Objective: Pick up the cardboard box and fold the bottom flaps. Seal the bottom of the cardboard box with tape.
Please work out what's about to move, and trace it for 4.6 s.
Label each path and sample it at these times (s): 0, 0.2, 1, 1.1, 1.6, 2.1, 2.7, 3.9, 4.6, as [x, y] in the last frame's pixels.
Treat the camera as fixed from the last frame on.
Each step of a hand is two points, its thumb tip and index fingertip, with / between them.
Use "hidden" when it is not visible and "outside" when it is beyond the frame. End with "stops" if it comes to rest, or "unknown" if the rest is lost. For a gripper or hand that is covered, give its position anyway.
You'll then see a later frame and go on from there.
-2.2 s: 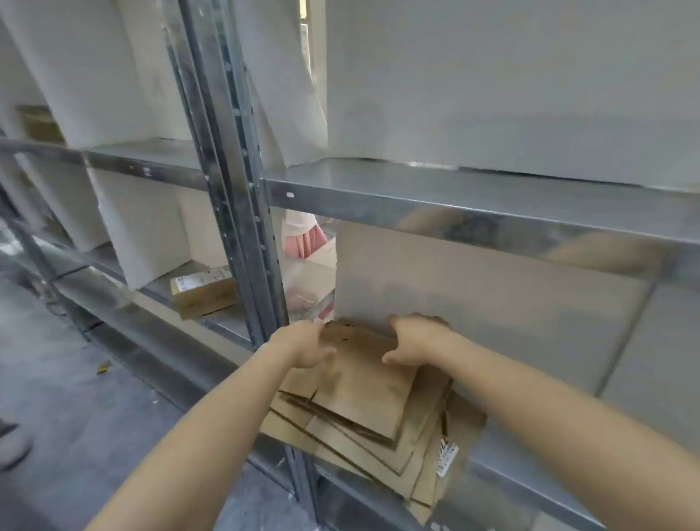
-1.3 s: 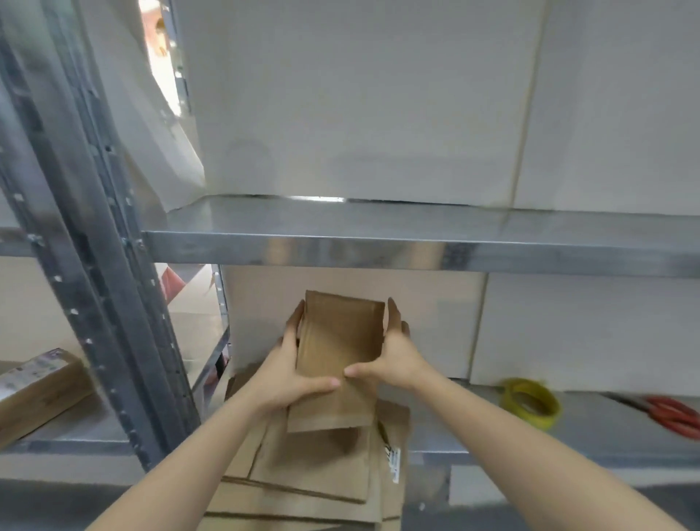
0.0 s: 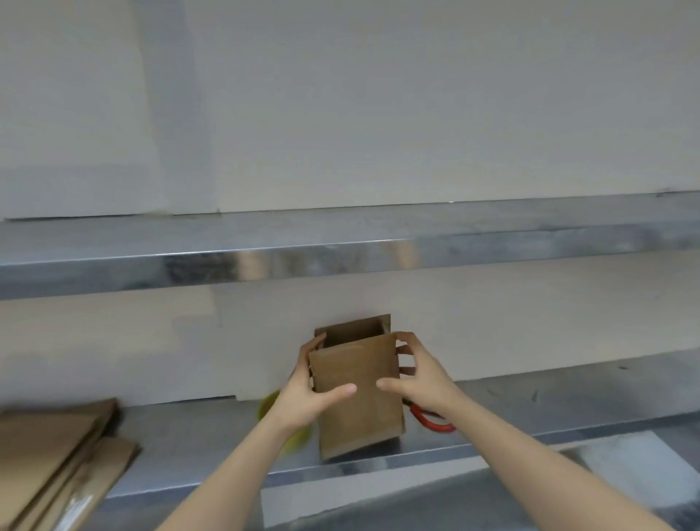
small brown cardboard box: [358, 389] [365, 395] [372, 396] [372, 398] [366, 401] [367, 401] [369, 408] stops
yellow tape roll: [280, 419] [280, 419] [280, 419] [280, 419] [280, 419] [285, 419] [317, 351] [355, 335] [370, 334]
left hand: [359, 389]/[327, 335] [370, 400]/[341, 353] [355, 376]/[325, 338] [352, 376]/[334, 351] [316, 371]/[325, 366] [301, 429]/[307, 402] [310, 346]/[319, 333] [331, 337]/[338, 336] [335, 355]/[330, 344]
right hand: [372, 377]/[389, 334] [381, 387]/[394, 349] [387, 374]/[394, 322] [387, 374]/[387, 324] [354, 377]/[346, 365] [356, 377]/[348, 367] [355, 383]/[347, 363] [357, 335]/[364, 347] [370, 346]/[385, 320]

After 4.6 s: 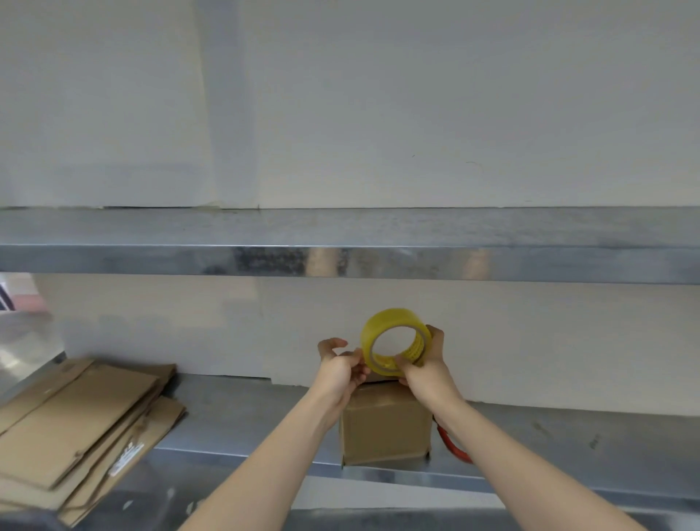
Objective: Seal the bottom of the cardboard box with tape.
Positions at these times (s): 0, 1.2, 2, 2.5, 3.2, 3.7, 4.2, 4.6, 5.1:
yellow tape roll: [395, 342] [377, 328] [378, 355] [377, 332] [413, 341] [412, 343] [417, 341] [415, 347] [403, 350]
left hand: [356, 358]/[351, 345] [356, 347]/[360, 338] [356, 321]/[357, 327] [357, 343]/[355, 337] [301, 368]/[306, 355] [342, 373]/[328, 375] [347, 383]/[330, 371] [346, 386]/[329, 374] [345, 388]/[320, 378]
right hand: [395, 354]/[414, 328] [405, 326]/[407, 326] [394, 339]/[397, 347] [405, 320]/[405, 308] [444, 321]/[443, 316] [446, 334]/[439, 343] [441, 334]/[446, 333] [442, 347]/[445, 342] [432, 345]/[434, 340]

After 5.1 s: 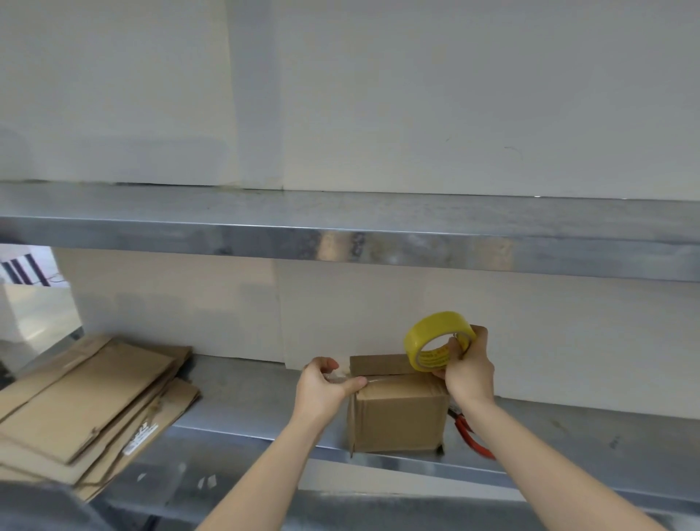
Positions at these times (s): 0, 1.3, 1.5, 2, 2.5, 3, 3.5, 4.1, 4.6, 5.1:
small brown cardboard box: [398, 405] [398, 409] [399, 409] [394, 409] [390, 409] [396, 412] [398, 411] [391, 411] [405, 390] [405, 390]
yellow tape roll: [440, 342] [428, 359] [427, 360] [439, 360] [479, 386] [476, 395] [479, 402] [480, 406] [481, 407] [476, 406]
left hand: [364, 377]/[338, 365] [347, 396]/[353, 387] [348, 391]/[355, 387] [371, 376]/[357, 383] [364, 375]/[354, 367] [404, 370]/[375, 370] [410, 368]/[374, 368] [379, 372]/[371, 365] [420, 407]/[417, 412] [474, 387]/[429, 400]
right hand: [456, 337]/[457, 332] [450, 350]/[448, 343] [451, 351]/[449, 343] [466, 351]/[457, 336] [511, 387]/[501, 367] [503, 398]/[493, 368] [504, 408]/[499, 383] [494, 416]/[494, 389] [488, 429]/[481, 387] [488, 419]/[476, 384]

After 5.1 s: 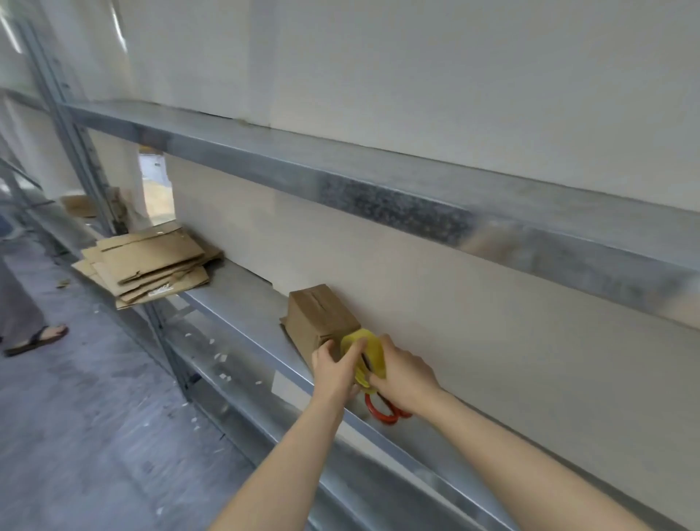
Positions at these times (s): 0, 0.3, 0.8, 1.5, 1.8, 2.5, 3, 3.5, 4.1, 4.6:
small brown cardboard box: [319, 323] [319, 323] [319, 323] [319, 323] [319, 323] [319, 323] [319, 323] [319, 323] [306, 329] [307, 335]
yellow tape roll: [364, 358] [357, 368] [350, 379] [351, 385] [351, 386] [350, 386] [345, 383] [331, 385] [288, 377] [244, 358]
red-handled scissors: [382, 404] [382, 404] [383, 391] [398, 350] [381, 352] [352, 358] [363, 351] [393, 372] [398, 396] [398, 396]
left hand: [363, 338]/[335, 340] [362, 339]/[326, 337] [358, 346]/[323, 334] [355, 351]/[325, 338] [357, 352]/[327, 353] [348, 365]/[330, 355] [351, 356]/[329, 356] [337, 357]/[315, 358] [291, 345]/[275, 352] [240, 322]/[233, 328]
right hand: [364, 370]/[377, 342] [357, 385]/[365, 345] [380, 390]/[384, 382] [388, 347]/[411, 343] [371, 348]/[390, 334] [352, 359]/[364, 358] [350, 352]/[368, 340] [384, 377]/[397, 360] [320, 329]/[313, 303] [325, 330]/[323, 329]

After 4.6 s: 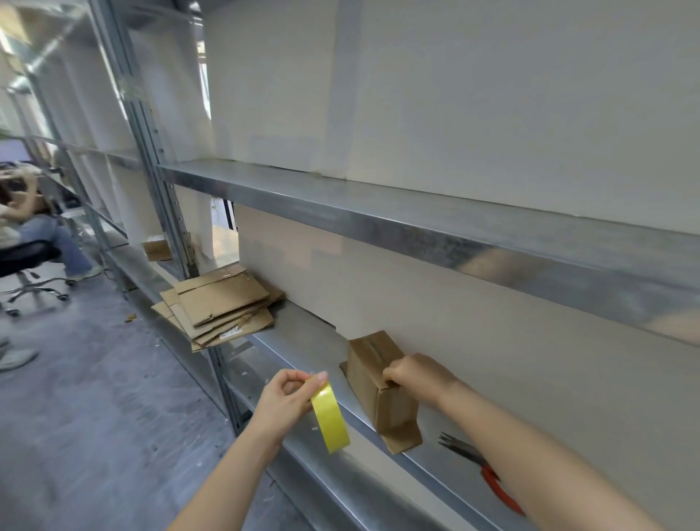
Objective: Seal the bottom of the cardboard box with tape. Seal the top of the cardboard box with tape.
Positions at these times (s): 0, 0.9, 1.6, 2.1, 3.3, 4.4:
yellow tape roll: [329, 415] [361, 292] [371, 285] [388, 297] [319, 396] [321, 414]
left hand: [326, 376]/[315, 380] [343, 272]/[337, 272] [364, 262]/[361, 258] [397, 280]/[405, 276] [418, 337]/[423, 330] [427, 372]/[434, 379]
right hand: [405, 383]/[401, 382] [357, 313]/[360, 305] [355, 282]/[363, 283] [361, 288]/[377, 298] [341, 370]/[326, 390] [346, 393]/[336, 403]

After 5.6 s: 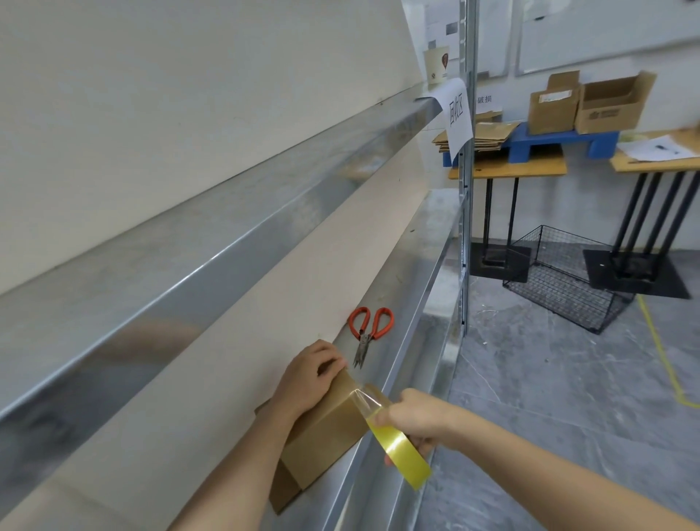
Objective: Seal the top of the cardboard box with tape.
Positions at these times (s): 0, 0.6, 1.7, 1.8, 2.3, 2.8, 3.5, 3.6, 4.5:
small brown cardboard box: [320, 432] [320, 434] [313, 410] stops
yellow tape roll: [399, 451] [398, 459] [401, 434] [402, 436] [401, 449] [388, 439] [393, 435] [395, 438] [389, 440]
red-handled scissors: [367, 332] [367, 332] [367, 332] [367, 332] [367, 332] [367, 332] [366, 337] [366, 336] [393, 331]
left hand: [342, 361]/[345, 366] [355, 367]/[348, 376] [293, 387]/[294, 390] [310, 404]/[311, 413] [373, 403]/[356, 404] [361, 407]/[350, 400] [362, 407]/[350, 403] [362, 406]/[350, 401] [358, 407]/[344, 404]
right hand: [372, 419]/[385, 434] [370, 427]/[382, 439] [378, 406]/[385, 418] [381, 413]/[385, 421] [375, 417]/[387, 430] [389, 370]/[393, 381] [377, 331]/[371, 337] [375, 330]/[369, 337] [391, 341]/[407, 326]

